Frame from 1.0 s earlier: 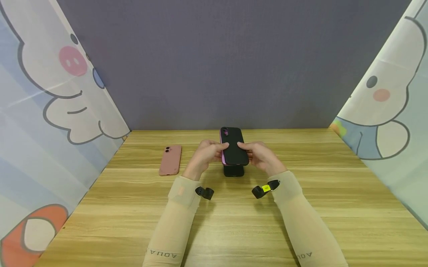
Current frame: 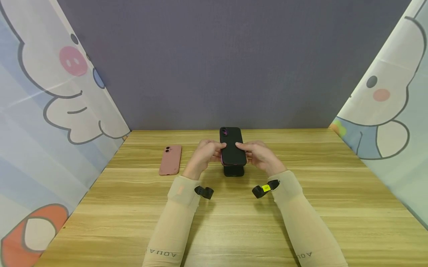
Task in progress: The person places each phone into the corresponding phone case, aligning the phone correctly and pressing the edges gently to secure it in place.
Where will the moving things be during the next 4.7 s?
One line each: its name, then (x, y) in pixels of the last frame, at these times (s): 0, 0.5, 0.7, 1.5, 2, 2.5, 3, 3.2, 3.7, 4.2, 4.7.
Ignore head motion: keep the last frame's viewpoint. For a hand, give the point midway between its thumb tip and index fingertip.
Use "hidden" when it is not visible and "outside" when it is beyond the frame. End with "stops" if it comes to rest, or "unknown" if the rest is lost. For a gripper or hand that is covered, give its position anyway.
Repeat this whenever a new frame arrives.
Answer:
black phone case: (233, 146) (229, 144) (225, 141) (225, 138) (225, 141) (226, 144) (225, 139) (223, 138) (225, 136) stops
purple phone: (232, 147) (229, 145) (225, 142) (225, 139) (225, 141) (226, 145) (224, 140) (223, 140) (225, 137) stops
left hand: (226, 147) (221, 144) (218, 142) (218, 140) (214, 136) (211, 135) (209, 134) stops
right hand: (236, 147) (234, 150) (234, 155) (234, 151) (239, 154) (241, 155) (240, 145) (236, 148) (237, 148) (240, 147) (242, 148)

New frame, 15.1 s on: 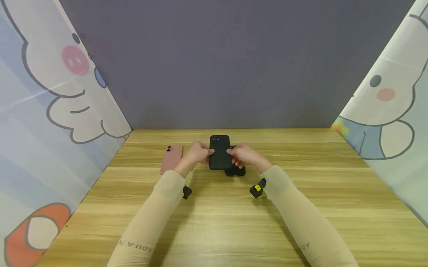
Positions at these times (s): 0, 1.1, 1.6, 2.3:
black phone case: (220, 152) (210, 161) stops
left hand: (213, 153) (201, 163) (198, 163) (202, 162)
right hand: (228, 157) (216, 166) (216, 167) (213, 164)

